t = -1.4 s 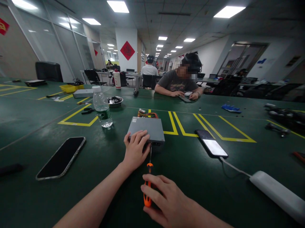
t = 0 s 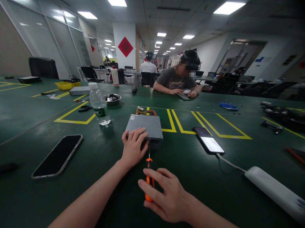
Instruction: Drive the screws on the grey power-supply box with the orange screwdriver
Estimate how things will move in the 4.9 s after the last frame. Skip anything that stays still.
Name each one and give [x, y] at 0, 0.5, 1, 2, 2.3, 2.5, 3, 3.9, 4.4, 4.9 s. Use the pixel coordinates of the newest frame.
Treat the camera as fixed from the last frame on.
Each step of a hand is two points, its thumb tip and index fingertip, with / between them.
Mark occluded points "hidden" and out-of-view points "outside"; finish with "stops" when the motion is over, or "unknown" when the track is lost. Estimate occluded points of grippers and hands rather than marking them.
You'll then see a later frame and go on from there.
right hand: [148, 202]/[142, 184] [146, 200]/[143, 185] [149, 201]/[149, 186] [148, 201]/[149, 189] [145, 201]/[142, 189] [148, 202]/[152, 189] [146, 204]/[148, 188] [144, 206]/[146, 188] [144, 207]/[143, 186] [145, 201]/[141, 185]

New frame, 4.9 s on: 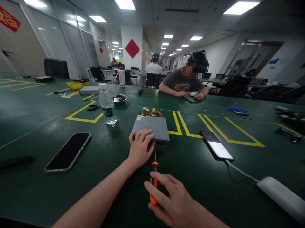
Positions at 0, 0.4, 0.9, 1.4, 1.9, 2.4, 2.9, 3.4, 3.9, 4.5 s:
orange and black screwdriver: [155, 177] [155, 177] [155, 176] [154, 177] [168, 178] [173, 176] [173, 177] [168, 176] [169, 177] [171, 178]
right hand: [152, 203]/[148, 186] [155, 204]/[150, 186] [155, 202]/[149, 188] [153, 202]/[149, 189] [171, 203]/[166, 191] [176, 197]/[170, 188] [176, 197]/[171, 188] [170, 200]/[163, 188] [173, 205]/[163, 188] [173, 207]/[169, 189]

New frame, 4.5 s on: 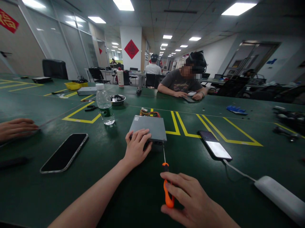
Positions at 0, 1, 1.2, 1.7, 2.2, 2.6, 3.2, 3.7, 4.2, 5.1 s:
orange and black screwdriver: [167, 178] [165, 178] [166, 178] [165, 178] [163, 178] [164, 177] [160, 178] [158, 176] [153, 177] [155, 177]
left hand: [150, 143]/[152, 137] [150, 143]/[152, 137] [150, 143]/[151, 137] [150, 143]/[151, 137] [150, 143]/[151, 137] [150, 143]/[151, 137] [150, 142]/[152, 136] [150, 142]/[152, 136] [150, 143]/[152, 136] [147, 145]/[142, 153]
right hand: [168, 207]/[164, 189] [165, 210]/[165, 194] [167, 207]/[159, 186] [166, 205]/[158, 186] [164, 205]/[158, 189] [165, 204]/[156, 189] [162, 209]/[160, 192] [158, 202]/[158, 187] [152, 207]/[150, 192] [155, 204]/[152, 190]

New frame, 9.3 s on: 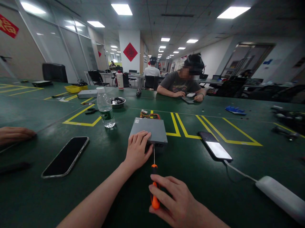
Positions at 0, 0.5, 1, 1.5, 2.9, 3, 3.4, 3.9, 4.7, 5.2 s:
orange and black screwdriver: [155, 179] [157, 178] [156, 179] [155, 179] [155, 179] [156, 179] [156, 179] [159, 178] [176, 180] [175, 179]
right hand: [154, 207]/[151, 190] [154, 207]/[154, 191] [154, 212]/[156, 191] [155, 209]/[153, 189] [155, 208]/[149, 188] [154, 210]/[151, 189] [155, 207]/[152, 189] [158, 207]/[156, 187] [179, 201]/[176, 188] [178, 201]/[176, 186]

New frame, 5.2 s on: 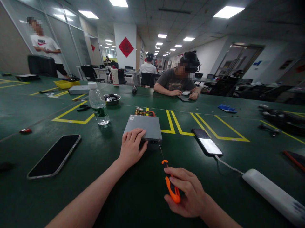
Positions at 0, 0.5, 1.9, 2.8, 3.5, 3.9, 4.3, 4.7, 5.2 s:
orange and black screwdriver: [168, 175] [166, 175] [162, 175] [159, 176] [160, 176] [162, 175] [155, 178] [154, 174] [149, 175]
right hand: [171, 195]/[169, 182] [168, 198]/[164, 182] [160, 206]/[158, 179] [158, 204]/[153, 182] [159, 205]/[158, 185] [159, 199]/[163, 186] [156, 207]/[155, 190] [154, 198]/[154, 186] [149, 204]/[144, 186]

